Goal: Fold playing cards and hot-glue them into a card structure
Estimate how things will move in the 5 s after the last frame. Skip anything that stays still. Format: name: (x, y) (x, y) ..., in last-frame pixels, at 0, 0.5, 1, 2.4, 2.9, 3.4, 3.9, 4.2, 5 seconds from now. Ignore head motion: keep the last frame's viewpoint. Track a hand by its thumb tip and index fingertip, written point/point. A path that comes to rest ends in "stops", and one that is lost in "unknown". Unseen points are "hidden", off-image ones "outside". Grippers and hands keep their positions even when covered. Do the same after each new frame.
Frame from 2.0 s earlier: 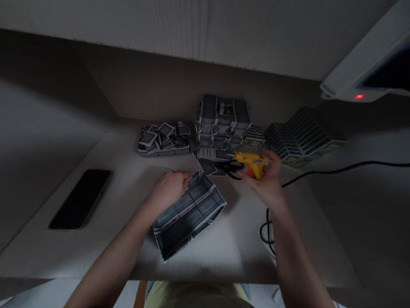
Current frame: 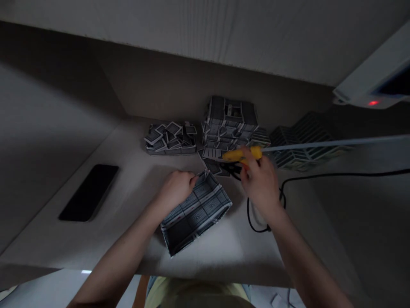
yellow hot glue gun: (245, 156) (249, 181) (253, 183) stops
left hand: (198, 178)/(194, 183) (199, 178)/(193, 184) (201, 176)/(204, 175) (203, 178)/(206, 181) stops
right hand: (248, 170)/(243, 148) (245, 186)/(259, 170) (213, 183)/(211, 177) stops

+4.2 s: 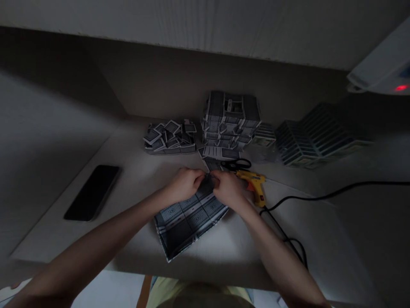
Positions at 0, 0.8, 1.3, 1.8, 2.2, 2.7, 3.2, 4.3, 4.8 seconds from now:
left hand: (203, 179)/(206, 183) (203, 178)/(206, 181) (203, 177)/(207, 175) (203, 175)/(211, 175) (203, 173)/(208, 176) (202, 175)/(209, 176) (204, 176)/(206, 179) (204, 176)/(206, 181) (207, 177)/(210, 175)

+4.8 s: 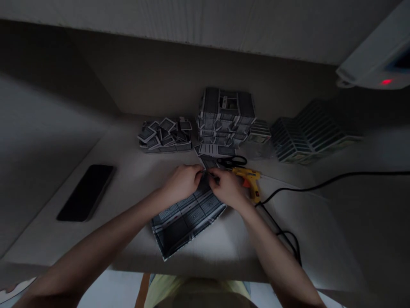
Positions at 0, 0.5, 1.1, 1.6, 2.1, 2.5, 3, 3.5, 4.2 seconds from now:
open playing-card box: (187, 216) (189, 215) (196, 196) (200, 200) (206, 212) stops
yellow hot glue gun: (250, 179) (245, 175) (248, 177) (254, 168) (221, 159) (209, 156) (204, 158) (204, 159) (208, 158)
left hand: (202, 175)/(206, 173) (161, 202)/(163, 190) (175, 171)/(175, 168) (174, 170)/(182, 169) (187, 179)/(191, 163) (187, 177)/(190, 174) (187, 178)/(190, 180) stops
right hand: (210, 178)/(205, 173) (239, 173)/(244, 167) (243, 183)/(254, 180) (247, 177)/(264, 172) (222, 173)/(222, 151) (222, 169)/(204, 154) (216, 169)/(196, 160) (214, 169)/(194, 160) (220, 169)/(198, 157)

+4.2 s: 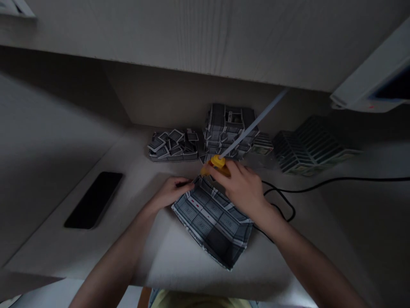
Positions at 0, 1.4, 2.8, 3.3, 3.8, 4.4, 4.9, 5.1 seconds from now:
open playing-card box: (213, 222) (214, 228) (218, 229) stops
yellow hot glue gun: (217, 167) (248, 181) stops
left hand: (195, 185)/(196, 190) (197, 188)/(199, 181) (202, 187)/(206, 187) (204, 189)/(207, 191) (203, 190)/(208, 188) (201, 189)/(205, 185) stops

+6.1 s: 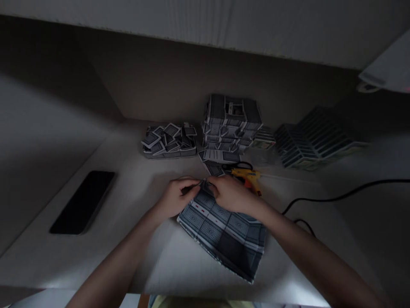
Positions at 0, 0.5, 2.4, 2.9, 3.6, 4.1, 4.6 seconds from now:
open playing-card box: (223, 232) (224, 233) (224, 231) (207, 232) (200, 226) stops
yellow hot glue gun: (250, 178) (250, 178) hidden (248, 176) (237, 176) (225, 191) (225, 189)
left hand: (200, 188)/(206, 185) (201, 189)/(205, 179) (195, 201)/(203, 180) (184, 193)/(191, 186) (190, 178)/(192, 177) stops

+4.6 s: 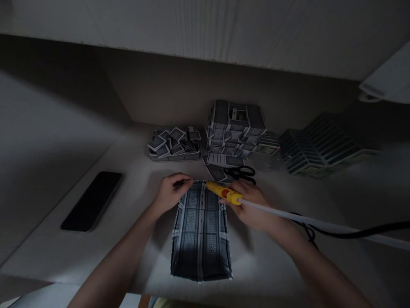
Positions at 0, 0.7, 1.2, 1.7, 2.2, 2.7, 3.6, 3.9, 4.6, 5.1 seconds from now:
yellow hot glue gun: (227, 193) (231, 191) (256, 176) (254, 178) stops
left hand: (193, 182)/(193, 181) (193, 182)/(193, 182) (193, 182)/(193, 182) (195, 182)/(197, 182) (197, 181)/(200, 182) (198, 179)/(201, 181) (199, 186)/(205, 186) (200, 184)/(199, 192) (203, 183)/(202, 194) (204, 182)/(204, 191)
right hand: (227, 198)/(227, 197) (226, 196)/(230, 195) (246, 180)/(245, 177) unknown

